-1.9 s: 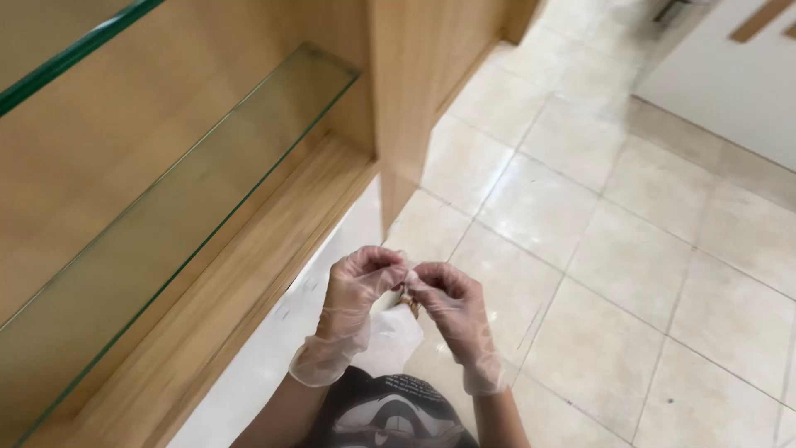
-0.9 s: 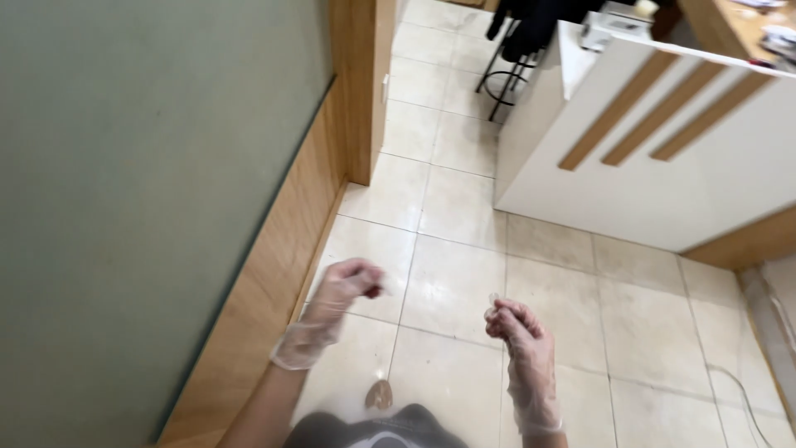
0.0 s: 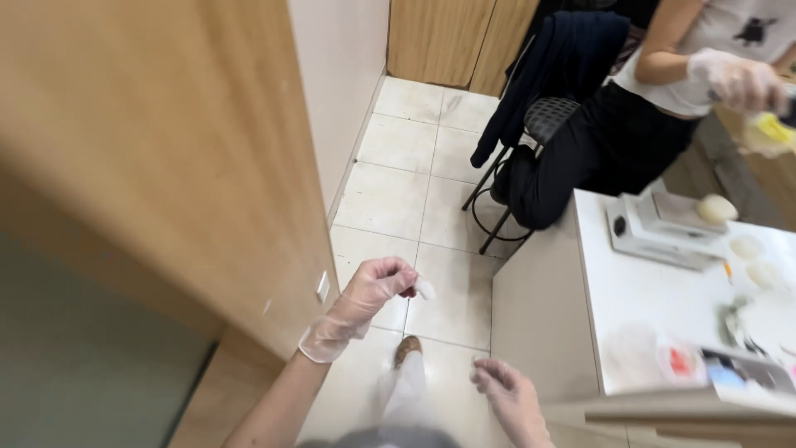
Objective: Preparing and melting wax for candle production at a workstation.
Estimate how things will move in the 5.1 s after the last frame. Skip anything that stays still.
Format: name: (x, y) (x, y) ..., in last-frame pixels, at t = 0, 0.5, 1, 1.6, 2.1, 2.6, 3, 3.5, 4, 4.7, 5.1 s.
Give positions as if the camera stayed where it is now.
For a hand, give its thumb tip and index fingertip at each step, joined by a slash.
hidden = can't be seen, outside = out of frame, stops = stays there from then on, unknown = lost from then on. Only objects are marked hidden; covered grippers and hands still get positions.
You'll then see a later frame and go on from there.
small white wax piece: (425, 289) (354, 150) outside outside outside outside (761, 13) outside outside hidden hidden
left hand: (410, 273)/(416, 282) (345, 144)/(352, 152) outside outside outside outside (763, 8)/(756, 19) outside outside outside outside
right hand: (481, 374)/(477, 367) (457, 112)/(455, 115) (485, 13)/(486, 17) outside outside outside (765, 43)/(766, 54) outside outside outside outside

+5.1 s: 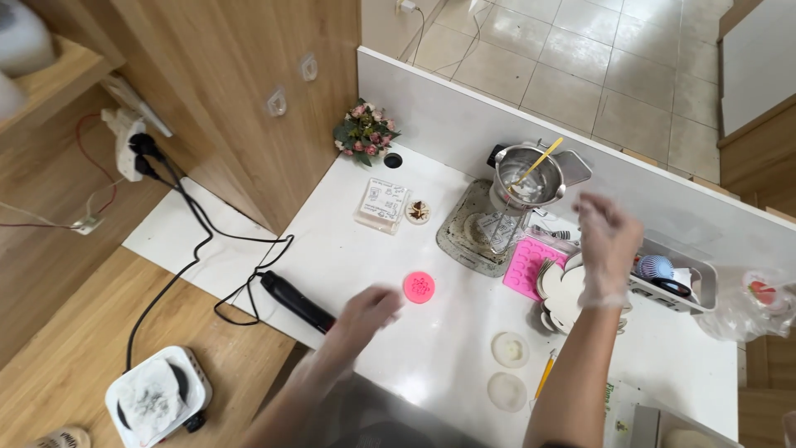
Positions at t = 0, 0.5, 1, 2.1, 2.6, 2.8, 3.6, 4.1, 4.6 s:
steel melting pot with wire handle: (527, 177) (527, 179) (401, 185) outside outside outside outside outside outside
gold stirring spoon: (537, 163) (533, 163) (393, 170) outside outside outside outside outside outside
stained white paper tissue: (151, 396) (151, 396) (151, 396) (154, 396) (242, 332) (230, 309) (258, 372) (253, 367) (239, 364)
left hand: (397, 296)/(403, 301) (509, 209)/(525, 234) (366, 253)/(389, 280) outside outside outside outside outside outside
right hand: (586, 207)/(584, 195) (578, 255)/(578, 248) (448, 303)/(446, 300) (151, 444)/(150, 427) (244, 326)/(252, 318) (219, 335)/(215, 316) (269, 385)/(259, 388) (241, 369)/(237, 340) (240, 392)/(227, 361)

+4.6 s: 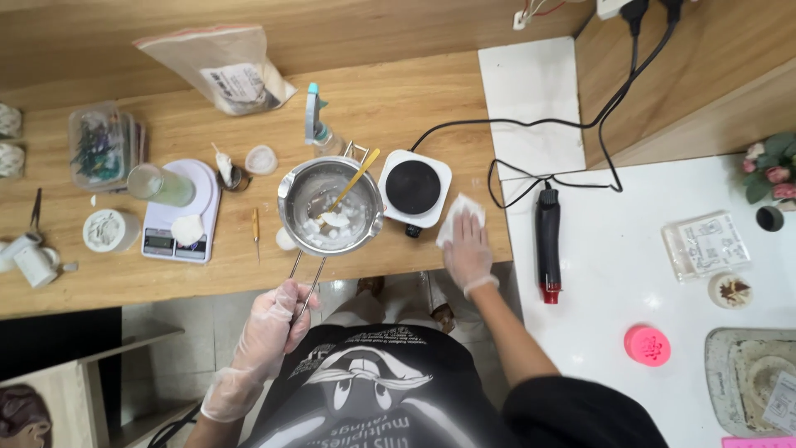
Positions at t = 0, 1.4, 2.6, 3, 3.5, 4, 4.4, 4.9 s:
steel melting pot with wire handle: (330, 205) (348, 200) (409, 178) stops
gold stirring spoon: (351, 184) (371, 177) (423, 168) (429, 168) stops
stained white paper tissue: (461, 218) (460, 230) (455, 257) (494, 240) (452, 248) (454, 250) (438, 228) (308, 247)
left hand: (289, 280)/(315, 306) (306, 273)/(328, 299) (375, 221)/(378, 243) (370, 219)/(379, 233) (339, 227)/(355, 236) (315, 227)/(333, 236) (368, 233)/(381, 237) (322, 238)/(331, 219)
right hand: (450, 238)/(464, 210) (463, 221)/(464, 214) (465, 240)/(472, 237) (506, 247)/(510, 243) (466, 243)/(472, 240) (461, 236)/(469, 236) (461, 230)/(460, 222) (323, 274)/(314, 251)

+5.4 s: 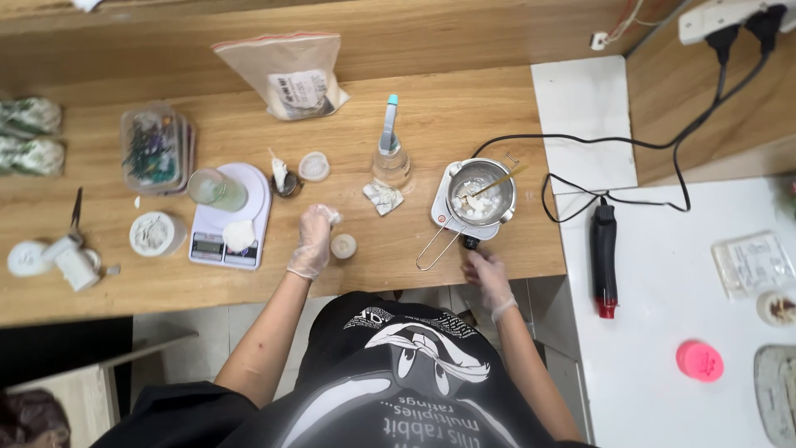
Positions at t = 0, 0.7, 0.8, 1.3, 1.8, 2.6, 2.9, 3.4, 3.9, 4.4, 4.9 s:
wooden-handled awl: (310, 239) (310, 239) (310, 239) (310, 239) (310, 239) (309, 241) (300, 236) (306, 207) (358, 196) (358, 184) (358, 184)
left hand: (326, 210)/(333, 212) (365, 221)/(364, 208) (377, 222)/(378, 211) (374, 226)/(378, 220) (367, 241)/(370, 235) (319, 255)/(308, 258) (308, 251)/(302, 258) (315, 233)/(317, 241) (357, 214)/(352, 220) (412, 210)/(402, 208) (449, 233)/(446, 241)
right hand: (473, 254)/(477, 248) (482, 241)/(459, 242) (476, 242)/(461, 244) (461, 247)/(462, 251) (473, 241)/(458, 247) (476, 249)/(459, 246) (475, 246)/(458, 247) (477, 249)/(464, 252) (523, 164)/(544, 157) (513, 179)/(507, 175) (501, 196)/(499, 191)

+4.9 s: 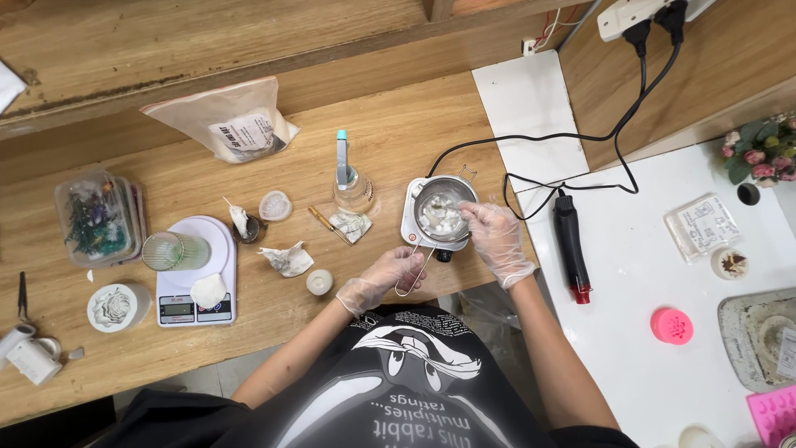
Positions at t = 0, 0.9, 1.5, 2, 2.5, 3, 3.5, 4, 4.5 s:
gold stirring spoon: (454, 207) (458, 192) (460, 190) (474, 215) (458, 233) (464, 218) (452, 227) (446, 202) (454, 206)
left hand: (421, 255)/(420, 262) (414, 248)/(406, 250) (413, 245)/(404, 248) (414, 245)/(404, 249) (415, 248)/(408, 250) (416, 246)/(407, 253) (418, 244)/(407, 254) (418, 245)/(407, 254) (420, 245)/(400, 239)
right hand: (465, 213)/(462, 208) (471, 199)/(464, 193) (490, 193)/(487, 195) (496, 215)/(498, 218) (473, 230)/(483, 236) (485, 221)/(484, 226) (460, 239)/(466, 242) (463, 212)/(461, 213) (468, 212)/(465, 212)

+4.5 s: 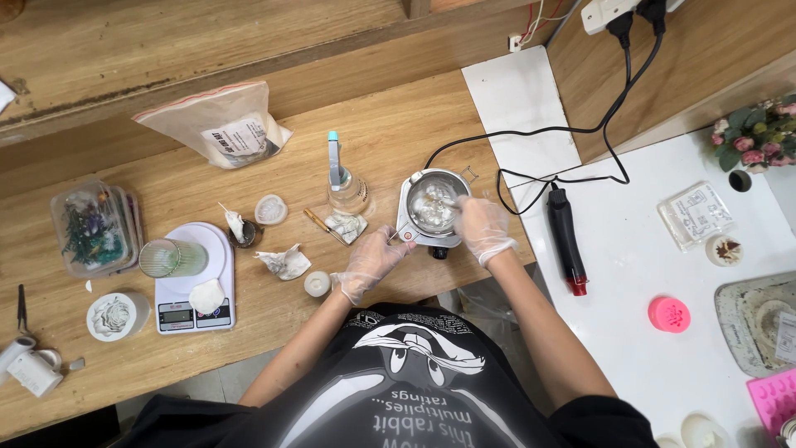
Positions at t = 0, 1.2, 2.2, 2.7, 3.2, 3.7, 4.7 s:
gold stirring spoon: (448, 205) (434, 217) (439, 219) (442, 228) (457, 212) (448, 184) (464, 202)
left hand: (415, 245)/(395, 239) (331, 324)/(322, 320) (409, 249)/(401, 228) (410, 251)/(398, 240) (409, 252)/(395, 248) (406, 249)/(391, 243) (405, 245)/(392, 240)
right hand: (462, 210)/(459, 210) (452, 223)/(448, 217) (458, 220)/(455, 218) (459, 232)/(458, 231) (474, 213)/(476, 216) (477, 188)/(465, 186) (487, 196)/(476, 197)

